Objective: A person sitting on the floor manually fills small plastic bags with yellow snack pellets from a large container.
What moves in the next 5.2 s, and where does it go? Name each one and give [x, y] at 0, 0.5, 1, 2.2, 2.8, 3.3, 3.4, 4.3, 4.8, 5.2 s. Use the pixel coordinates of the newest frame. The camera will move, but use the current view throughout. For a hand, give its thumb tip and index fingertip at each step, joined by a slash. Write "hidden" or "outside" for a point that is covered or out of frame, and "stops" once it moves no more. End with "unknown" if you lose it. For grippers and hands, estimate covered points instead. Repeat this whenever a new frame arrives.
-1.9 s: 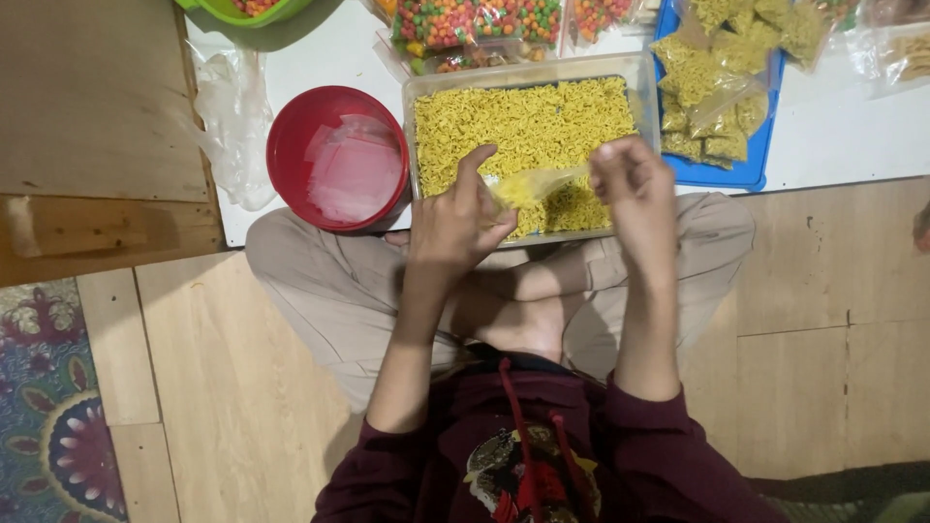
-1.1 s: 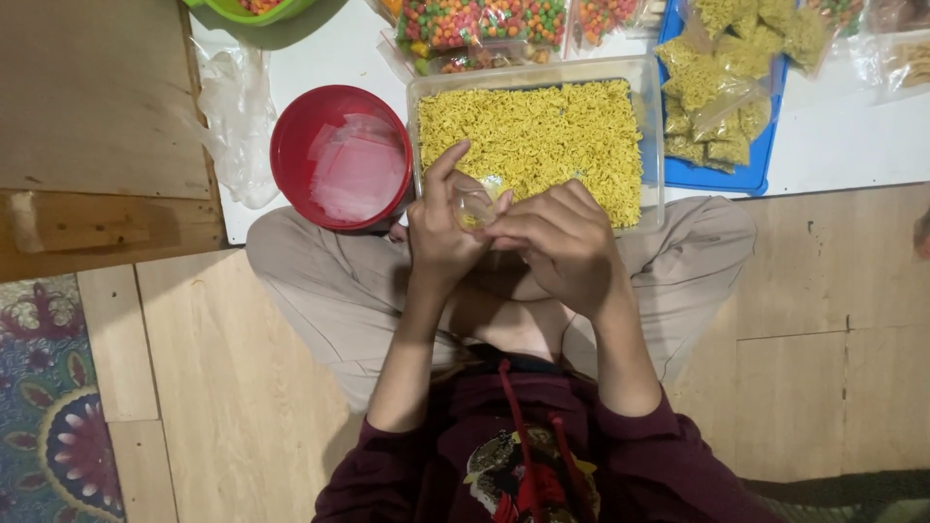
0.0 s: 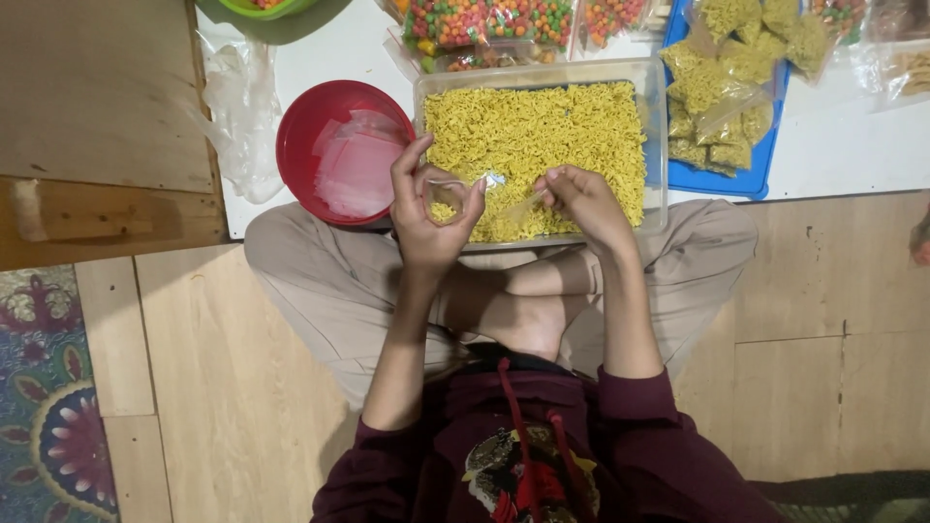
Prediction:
small clear zip bag of yellow pellets: [443, 203] [489, 206] [494, 190] [447, 230] [462, 206] [499, 206] [496, 205] [424, 198] [434, 201] [487, 194]
clear plastic scoop: [520, 208] [560, 187] [512, 188] [510, 204] [527, 188] [528, 191] [523, 191] [504, 177] [522, 203] [562, 176]
left hand: [477, 182]/[424, 136] [512, 193]/[480, 137] [511, 188]/[470, 115] [437, 189]/[399, 120] [477, 202]/[455, 129] [531, 214]/[493, 133] [530, 207]/[485, 130] [459, 176]/[396, 129] [476, 181]/[416, 129] [512, 183]/[476, 130]
right hand: [554, 172]/[538, 187] [629, 142]/[614, 153] [529, 173]/[513, 180] [535, 173]/[522, 187] [577, 153]/[558, 165] [565, 158]/[547, 173] [568, 171]/[546, 179] [547, 169]/[531, 164] [562, 159]/[544, 177] [647, 132]/[618, 146]

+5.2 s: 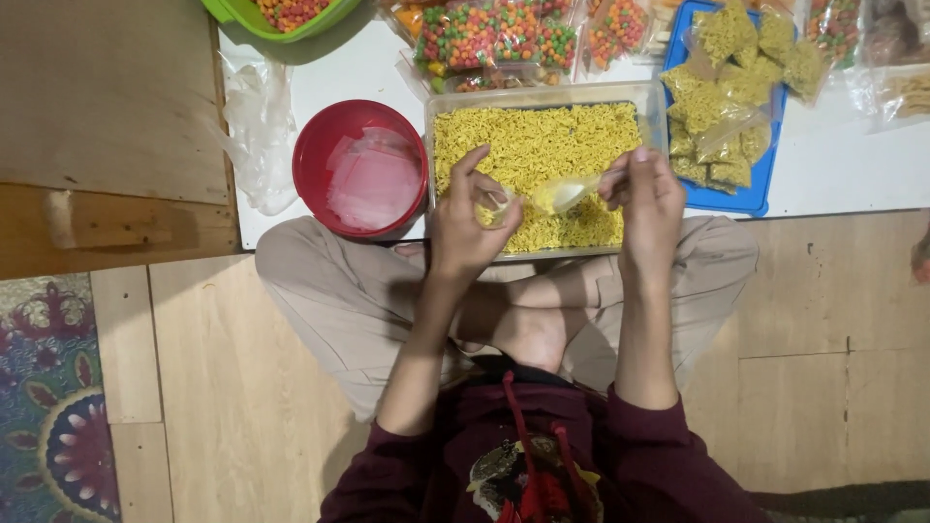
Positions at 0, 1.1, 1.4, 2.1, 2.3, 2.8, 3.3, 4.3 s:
small clear zip bag of yellow pellets: [491, 208] [449, 245] [460, 213] [487, 210] [480, 226] [447, 245] [455, 224] [501, 218]
clear plastic scoop: [564, 192] [511, 224] [530, 213] [538, 175] [570, 169] [508, 198] [510, 224] [540, 203]
left hand: [515, 197]/[482, 146] [455, 217]/[417, 142] [498, 206]/[450, 139] [521, 205]/[472, 144] [502, 216]/[449, 141] [443, 215]/[399, 137] [485, 214]/[438, 140] [535, 223]/[473, 139]
right hand: [645, 151]/[617, 163] [528, 199]/[520, 214] [577, 169]/[557, 184] [601, 178]/[574, 177] [646, 165]/[613, 166] [542, 189]/[527, 190] [530, 196]/[521, 212] [596, 173]/[569, 189]

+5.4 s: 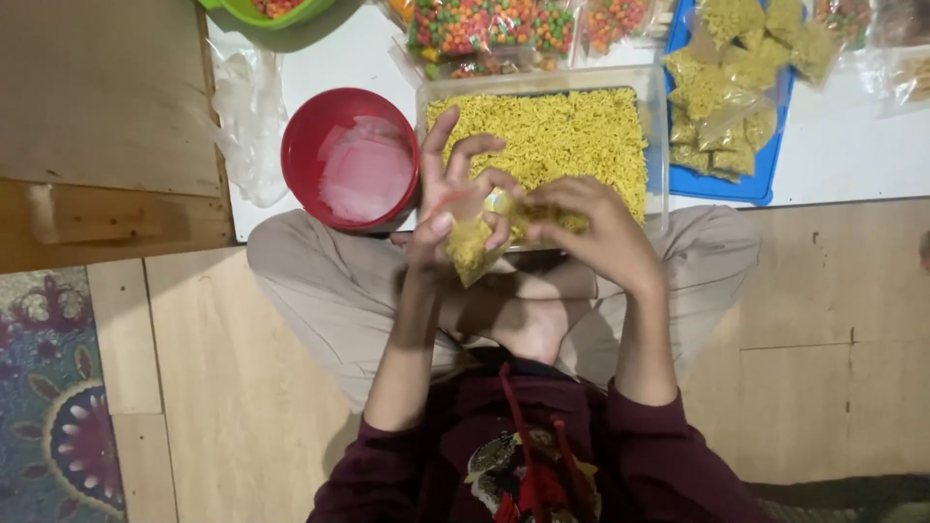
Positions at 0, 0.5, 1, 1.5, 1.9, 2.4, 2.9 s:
small clear zip bag of yellow pellets: [469, 243] [512, 221] [522, 201] [532, 201] [529, 209] [526, 215] [722, 90]
left hand: [450, 216]/[450, 106] [526, 237]/[544, 152] [504, 181]/[515, 176] [509, 188]/[514, 178] [521, 199]/[520, 183] [525, 208]/[521, 202] [487, 184]/[484, 155]
right hand: [530, 235]/[525, 205] [533, 205]/[536, 197] [546, 188]/[542, 181] [557, 177]/[550, 177] [541, 197]/[541, 191] [533, 200]/[533, 200] [707, 153]/[705, 150]

